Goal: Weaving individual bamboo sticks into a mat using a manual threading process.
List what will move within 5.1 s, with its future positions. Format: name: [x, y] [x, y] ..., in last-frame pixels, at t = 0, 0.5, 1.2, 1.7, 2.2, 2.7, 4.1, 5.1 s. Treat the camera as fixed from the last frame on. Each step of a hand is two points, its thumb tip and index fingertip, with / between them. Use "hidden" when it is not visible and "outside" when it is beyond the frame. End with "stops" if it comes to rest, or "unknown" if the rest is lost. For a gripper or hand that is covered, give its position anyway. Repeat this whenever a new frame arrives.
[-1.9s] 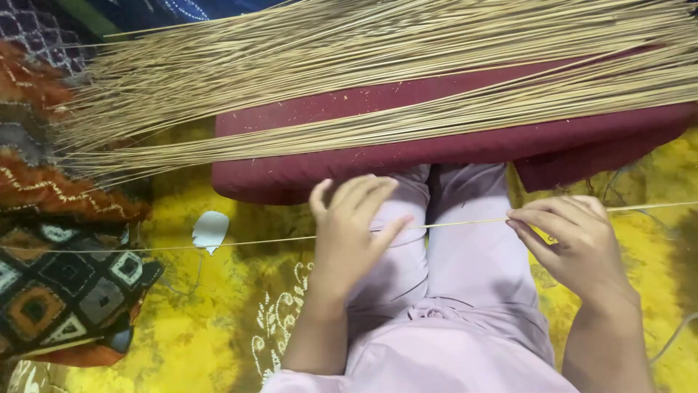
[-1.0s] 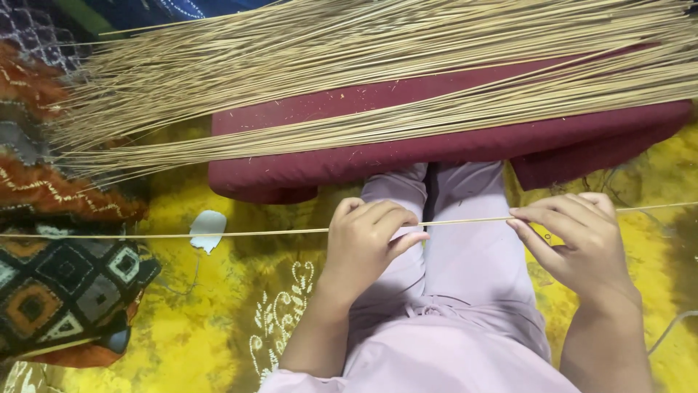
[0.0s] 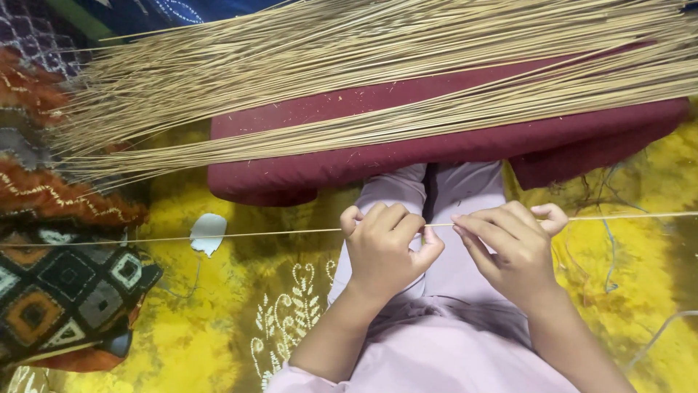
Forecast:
thin bamboo stick: [393, 227] [397, 226] [476, 206] [483, 201] [500, 201] [572, 208] [489, 172] hidden
left hand: [426, 226]/[422, 233] [423, 233]/[427, 231] [407, 212]/[405, 211] [432, 223]/[418, 207] [410, 209]/[403, 209] [399, 209]/[393, 212] [287, 197]/[281, 196] [353, 149]/[344, 127]
right hand: [461, 225]/[453, 223] [462, 222]/[454, 223] [497, 202]/[493, 207] [512, 196]/[509, 202] [503, 200]/[495, 202] [493, 200]/[469, 202] [544, 171]/[541, 167] [447, 137]/[455, 100]

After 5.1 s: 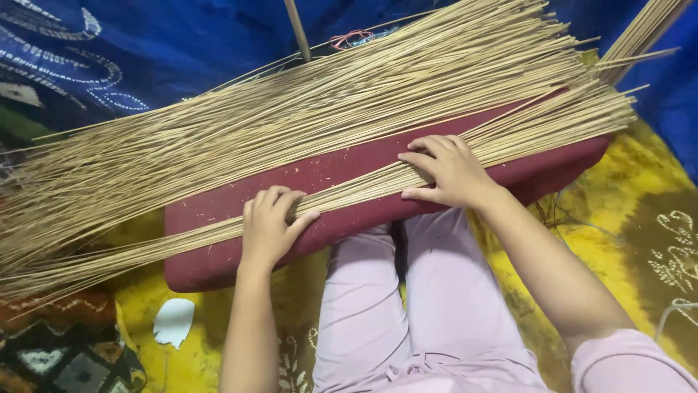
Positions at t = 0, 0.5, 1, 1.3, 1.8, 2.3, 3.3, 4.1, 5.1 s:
thin bamboo stick: hidden hidden hidden hidden [331, 149] [303, 183] [240, 300] [357, 294] [447, 263]
left hand: [315, 218]/[303, 197] [307, 173]/[303, 169] [335, 153]/[329, 151] [338, 157]/[333, 154] [336, 153]/[328, 149] [274, 190]/[270, 190] [301, 278]/[302, 277] [401, 289]/[400, 288] [344, 289]/[343, 289]
right hand: [404, 194]/[404, 158] [487, 117]/[487, 88] [403, 136]/[399, 132] [401, 137]/[402, 133] [406, 135]/[405, 130] [486, 156]/[483, 146] [518, 227]/[512, 225] [443, 275]/[433, 275] [502, 243]/[498, 250]

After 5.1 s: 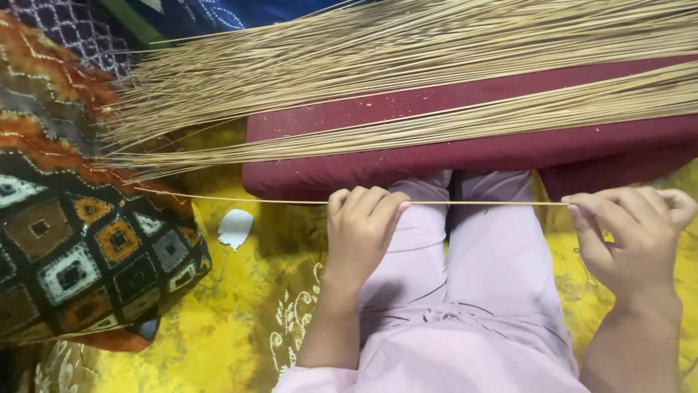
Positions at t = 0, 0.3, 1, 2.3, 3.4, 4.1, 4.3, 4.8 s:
thin bamboo stick: [513, 203] [516, 206] [527, 212] [536, 202] [580, 193] [627, 196] [626, 195] [607, 211]
left hand: [407, 201]/[403, 204] [410, 208]/[410, 208] [436, 208]/[435, 215] [227, 188]/[227, 193] [366, 205]/[365, 205] [327, 204]/[325, 206] [324, 202]/[326, 203] [449, 230]/[443, 225]
right hand: [576, 200]/[570, 207] [556, 201]/[549, 203] [529, 206]/[523, 212] [539, 199]/[533, 202] [557, 193]/[559, 192] [598, 195]/[593, 195] [600, 193]/[594, 191] [481, 222]/[472, 224]

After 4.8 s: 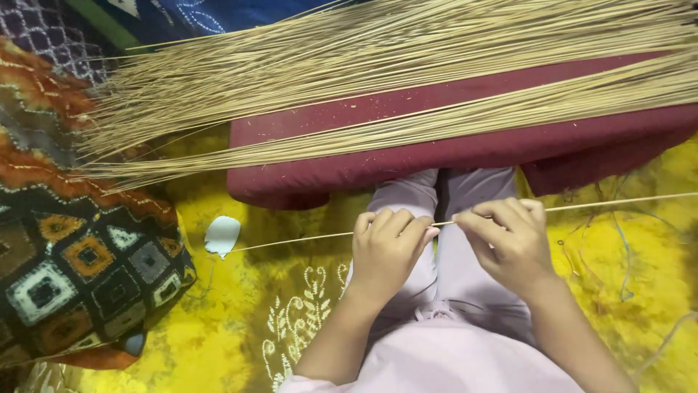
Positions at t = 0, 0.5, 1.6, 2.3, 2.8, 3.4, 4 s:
thin bamboo stick: [583, 205] [431, 206] [280, 230] [244, 240] [225, 239] [212, 238] [218, 233]
left hand: [435, 230]/[429, 226] [374, 214]/[363, 212] [365, 220]/[358, 222] [398, 222]/[394, 225] [407, 219]/[402, 223] [414, 217]/[409, 220] [424, 221]/[420, 224]
right hand: [466, 221]/[457, 223] [498, 203]/[495, 200] [541, 199]/[541, 192] [537, 204]/[530, 205] [541, 206]/[539, 211] [573, 191]/[567, 203] [499, 215]/[496, 219]

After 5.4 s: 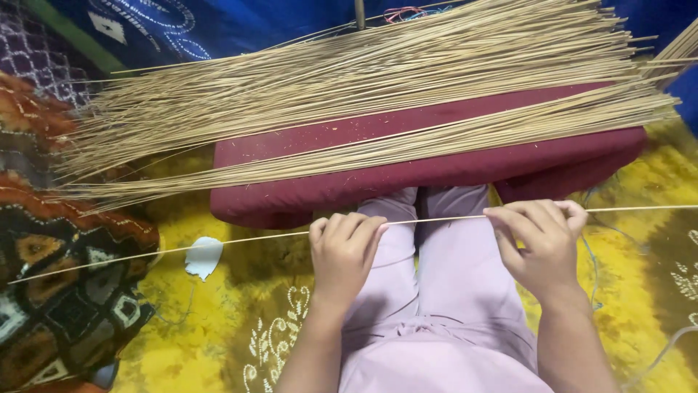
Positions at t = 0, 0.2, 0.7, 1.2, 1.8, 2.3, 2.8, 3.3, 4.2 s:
thin bamboo stick: [382, 224] [398, 230] [468, 209] [501, 236] [591, 219] [616, 212] [593, 214] [507, 212] hidden
left hand: [384, 226]/[385, 222] [405, 232]/[406, 229] [364, 222]/[365, 220] [407, 239]/[409, 237] [391, 234]/[390, 232] [327, 233]/[329, 233] [407, 244]/[395, 250] [377, 240]/[371, 229] [328, 171]/[317, 150]
right hand: [494, 220]/[487, 215] [466, 231]/[458, 223] [516, 210]/[507, 207] [456, 239]/[442, 239] [477, 227]/[467, 223] [520, 217]/[502, 215] [457, 234]/[438, 231] [469, 220]/[460, 218] [465, 148]/[464, 124]

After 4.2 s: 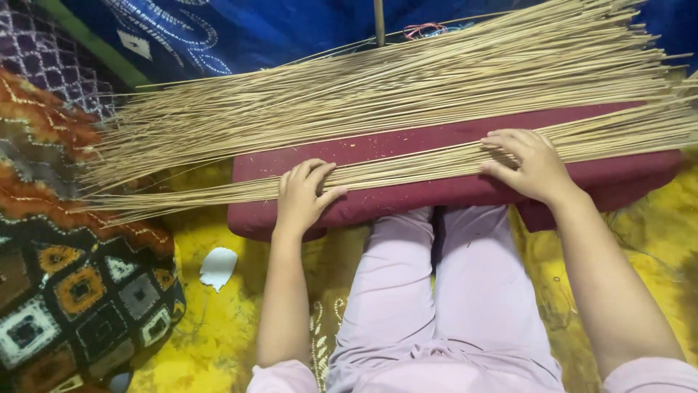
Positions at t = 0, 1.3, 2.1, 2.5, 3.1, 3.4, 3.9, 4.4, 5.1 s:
thin bamboo stick: hidden [381, 132] [320, 192] [266, 240] [238, 266] [238, 261] [228, 261] [230, 262] [199, 256]
left hand: [344, 189]/[334, 167] [370, 133]/[365, 133] [387, 181]/[389, 178] [312, 229]/[313, 231] [404, 250]/[399, 246] [389, 249]/[384, 246] [365, 243]/[359, 246] [367, 242]/[360, 247] [392, 241]/[385, 244]
right hand: [485, 168]/[484, 143] [439, 129]/[438, 125] [442, 173]/[436, 170] [554, 210]/[548, 207] [539, 244]/[534, 239] [540, 250]/[541, 244] [584, 226]/[587, 219] [576, 223]/[576, 223] [529, 231]/[521, 230]

